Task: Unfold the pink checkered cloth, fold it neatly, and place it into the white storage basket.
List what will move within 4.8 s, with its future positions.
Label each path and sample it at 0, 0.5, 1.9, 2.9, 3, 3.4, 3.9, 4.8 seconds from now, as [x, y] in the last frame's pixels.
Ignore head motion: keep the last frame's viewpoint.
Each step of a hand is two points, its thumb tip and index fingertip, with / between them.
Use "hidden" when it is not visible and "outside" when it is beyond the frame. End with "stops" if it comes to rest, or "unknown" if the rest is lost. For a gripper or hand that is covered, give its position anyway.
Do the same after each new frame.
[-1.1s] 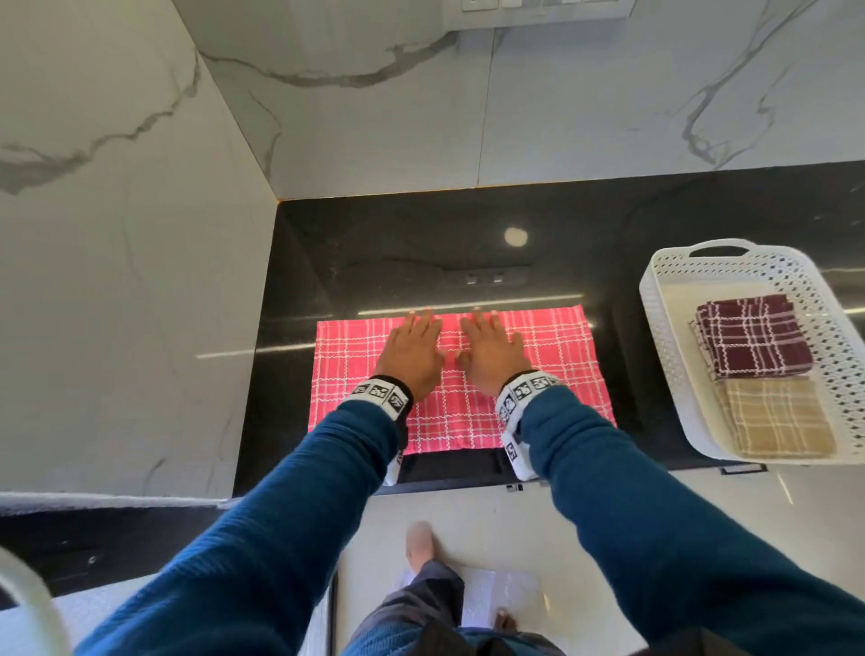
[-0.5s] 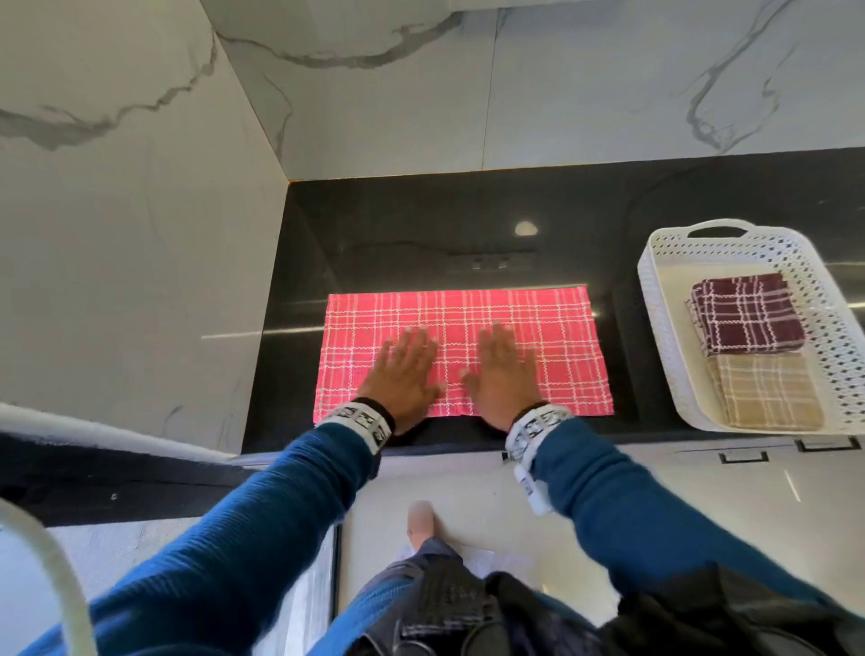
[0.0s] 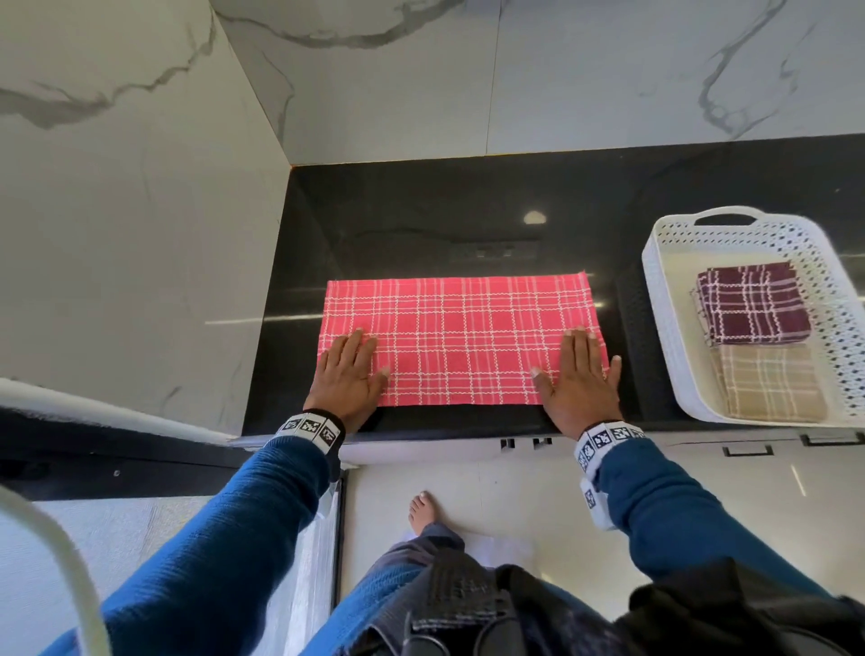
pink checkered cloth: [459, 339] [454, 332] [475, 338] [482, 317] [481, 314] [481, 317] [474, 315] [480, 325]
left hand: [386, 367]/[373, 343] [358, 326]/[360, 315] [416, 448]/[422, 443] [418, 250]/[423, 243] [424, 251]/[430, 248] [420, 252]/[430, 252] [470, 299]/[471, 270] [453, 375]/[436, 333]
right hand: [538, 369]/[571, 337] [505, 336]/[522, 322] [569, 457]/[552, 437] [557, 268]/[556, 258] [546, 262]/[544, 259] [554, 262]/[540, 260] [479, 301]/[500, 269] [515, 374]/[530, 332]

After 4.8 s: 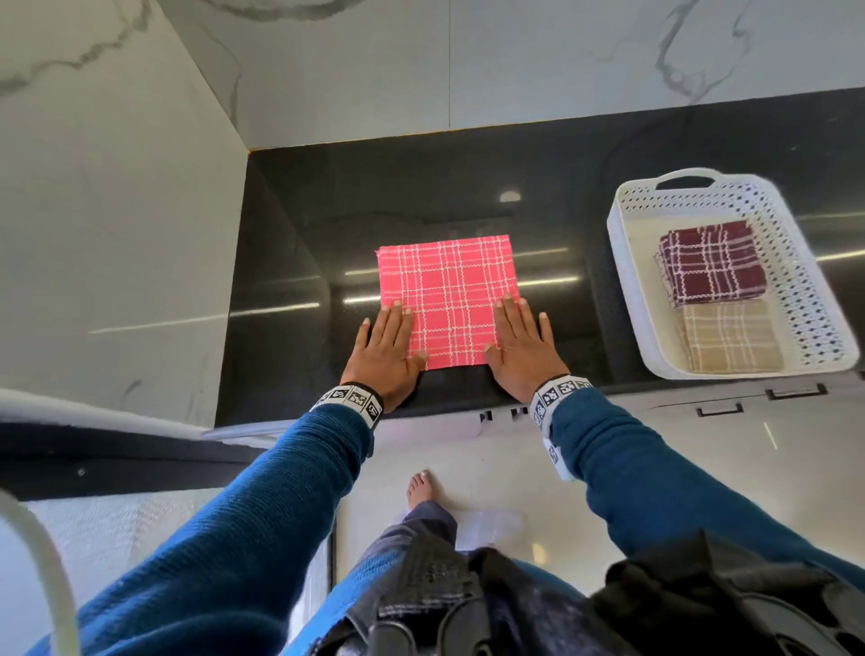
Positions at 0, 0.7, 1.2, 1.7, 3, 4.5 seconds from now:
pink checkered cloth: [450, 300] [459, 366] [455, 357] [453, 355] [444, 348] [451, 319]
left hand: [425, 351]/[407, 312] [400, 416]/[399, 403] [386, 350]/[382, 356] [385, 341]/[377, 349] [407, 430]/[426, 362] [417, 299]/[409, 312]
right hand: [487, 346]/[500, 305] [533, 395]/[523, 390] [524, 330]/[527, 343] [522, 329]/[530, 335] [462, 434]/[453, 358] [488, 281]/[490, 311]

